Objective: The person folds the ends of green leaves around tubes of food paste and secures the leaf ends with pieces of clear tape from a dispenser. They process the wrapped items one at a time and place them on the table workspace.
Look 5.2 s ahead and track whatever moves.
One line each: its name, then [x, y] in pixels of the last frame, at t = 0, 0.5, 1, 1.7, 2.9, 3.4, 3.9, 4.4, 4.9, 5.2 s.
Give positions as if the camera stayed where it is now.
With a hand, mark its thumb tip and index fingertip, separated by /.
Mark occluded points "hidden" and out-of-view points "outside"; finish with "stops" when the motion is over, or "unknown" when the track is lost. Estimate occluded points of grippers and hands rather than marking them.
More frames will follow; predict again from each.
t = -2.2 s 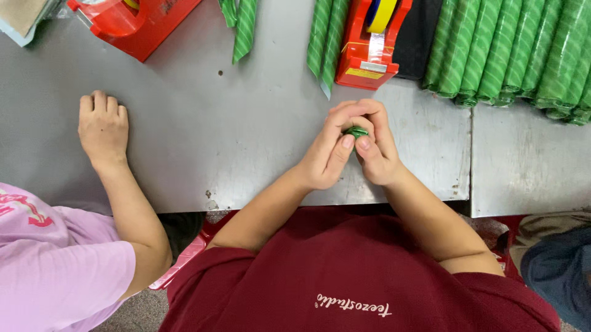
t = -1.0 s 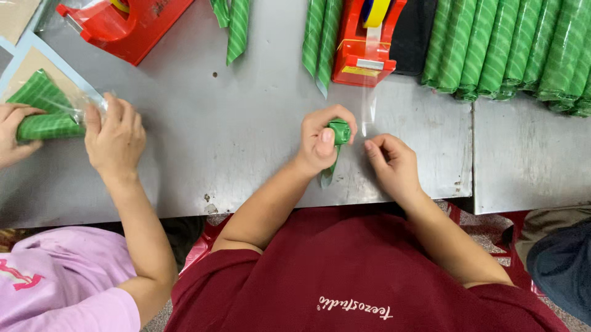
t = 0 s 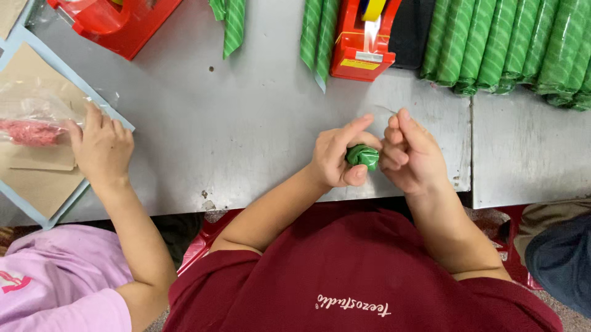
green leaf-wrapped tube: [362, 158] [359, 152] [349, 144] [347, 146] [377, 140] [374, 104] [363, 135] [347, 101] [358, 112] [361, 141]
piece of clear tape: [385, 110] [378, 166] [355, 153] hidden hidden hidden hidden hidden hidden hidden
left hand: [368, 162]/[366, 116] [364, 155]/[368, 123] [343, 146]/[362, 122] [356, 146]/[348, 125] [354, 139]/[362, 106] [361, 117]/[358, 105] [371, 154]/[366, 158] [354, 121]/[365, 121] [360, 139]/[369, 142] [376, 174]/[376, 166]
right hand: [410, 113]/[398, 124] [402, 166]/[389, 181] [361, 166]/[363, 184] [376, 107]/[385, 94] [368, 134]/[378, 115] [373, 123]/[371, 116] [376, 97]/[343, 109] [363, 134]/[367, 93] [363, 143]/[353, 120] [372, 121]/[359, 128]

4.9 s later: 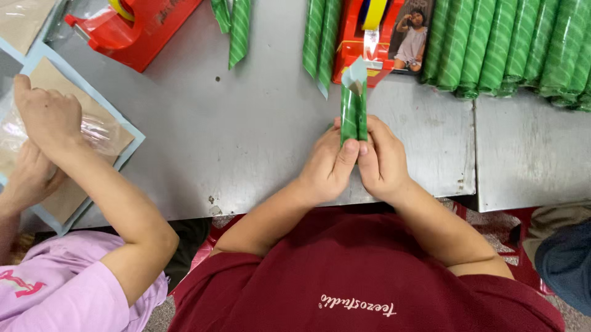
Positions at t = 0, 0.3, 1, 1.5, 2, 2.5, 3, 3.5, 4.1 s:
green leaf-wrapped tube: [354, 115] [358, 143] [349, 112] [346, 122] [360, 128] [366, 156] [356, 137] [359, 140] [342, 141]
left hand: [355, 141]/[365, 145] [373, 176]/[373, 168] [334, 122]/[372, 106] [340, 148]/[368, 136] [355, 147]/[359, 149] [352, 143]/[363, 139] [352, 133]/[367, 131] [346, 143]/[366, 116] [333, 136]/[362, 104]
right hand: [359, 146]/[349, 123] [369, 124]/[357, 131] [360, 139]/[394, 74] [357, 146]/[378, 81] [360, 146]/[349, 124] [363, 146]/[350, 128] [360, 158]/[361, 151] [362, 144]/[365, 130] [347, 141]/[350, 118]

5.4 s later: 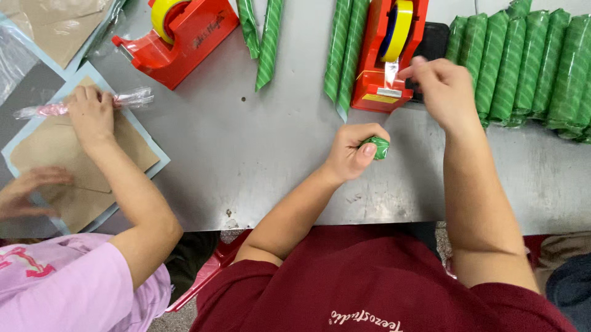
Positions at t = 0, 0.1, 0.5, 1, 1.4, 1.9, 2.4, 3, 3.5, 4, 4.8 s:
green leaf-wrapped tube: [375, 148] [376, 149] [346, 132] [355, 142] [355, 166] [364, 161] [369, 152] [361, 146] [374, 165] [547, 59] hidden
green leaf-wrapped tube: [270, 39] [270, 39] [270, 39] [270, 39] [270, 39] [270, 39] [270, 39] [270, 39] [270, 39] [270, 39] [350, 102]
piece of clear tape: hidden hidden hidden [389, 120] [394, 155] [379, 166] [370, 159] hidden hidden hidden hidden
left hand: [375, 146]/[383, 149] [376, 147]/[383, 150] [336, 126]/[359, 133] [347, 135]/[363, 144] [356, 166]/[362, 163] [369, 168]/[363, 121] [366, 153]/[380, 138] [380, 150]/[362, 132] [361, 167]/[355, 157] [305, 59]/[295, 35] [320, 163]/[331, 138]
right hand: [414, 59]/[405, 72] [397, 61]/[393, 77] [388, 143]/[387, 152] [394, 152]/[392, 158] [398, 156]/[393, 164] [397, 162]/[384, 177] [381, 172]/[377, 192] [358, 155]/[370, 156] [373, 171]/[381, 149] [553, 116]/[559, 110] [469, 110]/[422, 117]

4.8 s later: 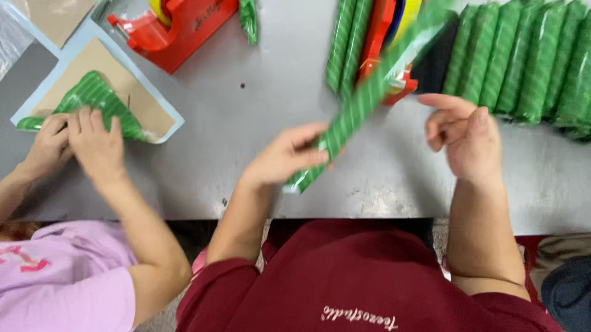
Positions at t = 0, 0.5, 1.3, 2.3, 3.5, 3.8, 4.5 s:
green leaf-wrapped tube: [365, 100] [379, 135] [367, 138] [343, 148] [328, 140] [334, 137] [338, 134]
left hand: [324, 157]/[337, 131] [295, 186]/[313, 165] [288, 146]/[333, 133] [372, 161]/[371, 125] [347, 136]/[342, 126] [345, 135]/[340, 128] [342, 142]/[337, 142]
right hand: [485, 108]/[433, 112] [422, 101]/[384, 121] [432, 100]/[402, 120] [368, 156]/[364, 130] [359, 131]/[362, 121] [355, 133]/[359, 119] [346, 142]/[355, 139]

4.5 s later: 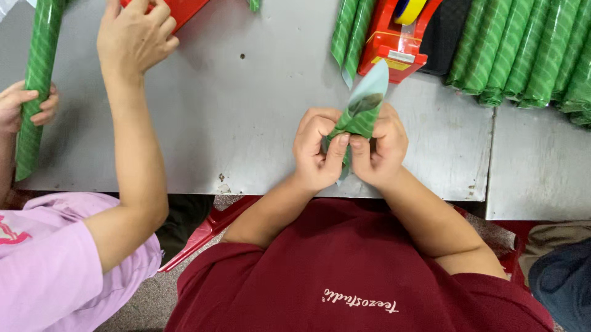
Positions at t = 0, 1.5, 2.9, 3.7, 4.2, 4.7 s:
green leaf-wrapped tube: [356, 120] [354, 136] [369, 139] [361, 114] [364, 119] [379, 143]
left hand: [347, 133]/[342, 132] [358, 164]/[360, 157] [383, 175]/[381, 165] [361, 130]/[380, 102] [365, 138]/[375, 140] [375, 145]/[375, 145]
right hand: [351, 133]/[361, 130] [352, 109]/[329, 126] [385, 115]/[376, 134] [363, 140]/[403, 68] [369, 150]/[357, 104] [387, 132]/[374, 119]

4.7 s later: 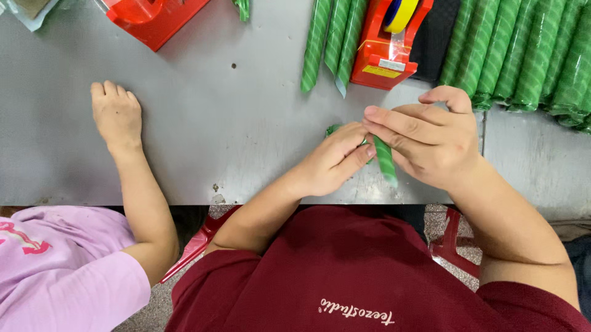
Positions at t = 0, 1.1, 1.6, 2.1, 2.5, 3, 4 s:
green leaf-wrapped tube: [377, 148] [364, 130] [362, 143] [357, 137] [358, 136] [347, 143] [342, 137]
left hand: [373, 150]/[373, 149] [353, 145]/[359, 92] [359, 145]/[363, 106] [351, 136]/[365, 108] [358, 135]/[367, 109] [358, 139]/[365, 136] [333, 114]/[354, 121]
right hand: [384, 137]/[371, 124] [365, 143]/[372, 122] [367, 151]/[374, 143] [368, 132]/[363, 111] [370, 144]/[349, 107] [368, 152]/[360, 115] [392, 127]/[391, 133]

